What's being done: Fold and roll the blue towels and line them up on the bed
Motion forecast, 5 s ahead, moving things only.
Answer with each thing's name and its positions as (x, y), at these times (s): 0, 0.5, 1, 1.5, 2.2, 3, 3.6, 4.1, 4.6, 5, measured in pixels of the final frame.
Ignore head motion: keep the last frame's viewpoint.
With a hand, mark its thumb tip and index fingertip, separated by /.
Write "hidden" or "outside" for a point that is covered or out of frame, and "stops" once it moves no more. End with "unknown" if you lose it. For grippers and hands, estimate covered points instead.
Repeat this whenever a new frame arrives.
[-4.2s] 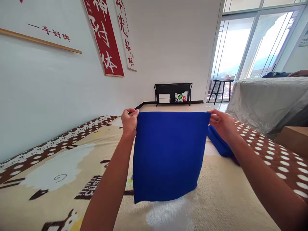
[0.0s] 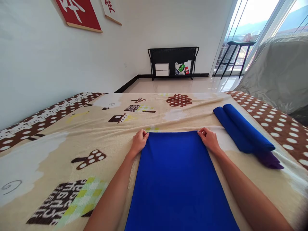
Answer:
left hand: (149, 134)/(147, 132) (145, 132)/(144, 131) (171, 145)/(171, 136) (157, 140)/(152, 132) (174, 142)/(172, 133) (179, 143)/(176, 134) (156, 156)/(155, 145) (174, 208)/(176, 186) outside/(159, 210) outside/(174, 215)
right hand: (197, 132)/(200, 132) (198, 130)/(201, 131) (177, 146)/(177, 136) (190, 140)/(194, 132) (180, 140)/(182, 131) (173, 143)/(175, 135) (194, 157)/(196, 146) (192, 203)/(190, 180) (206, 228)/(203, 203) outside/(193, 215)

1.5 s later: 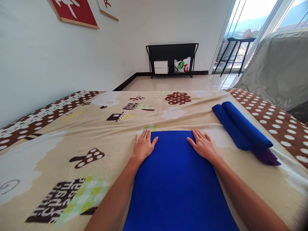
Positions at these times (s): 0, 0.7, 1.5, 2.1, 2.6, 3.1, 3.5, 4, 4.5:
left hand: (156, 138)/(150, 131) (172, 140)/(170, 131) (177, 142)/(174, 133) (154, 154)/(153, 143) (172, 205)/(174, 184) outside/(157, 208) outside/(172, 212) outside/(131, 229) outside/(131, 230)
right hand: (188, 138)/(193, 130) (178, 139)/(180, 129) (171, 141)/(173, 134) (192, 154)/(194, 144) (190, 200)/(188, 177) (203, 224)/(201, 199) outside/(190, 212) outside/(219, 227) outside/(221, 229)

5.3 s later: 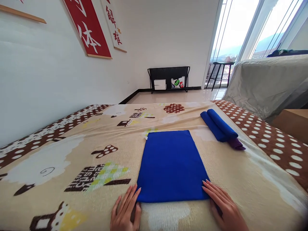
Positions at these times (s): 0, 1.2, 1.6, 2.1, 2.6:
left hand: (137, 205)/(141, 188) (138, 204)/(141, 188) (137, 204)/(141, 188) (136, 204)/(140, 189) (130, 200)/(139, 196)
right hand: (212, 202)/(201, 188) (211, 200)/(203, 186) (211, 200)/(203, 186) (212, 201)/(203, 188) (216, 198)/(210, 192)

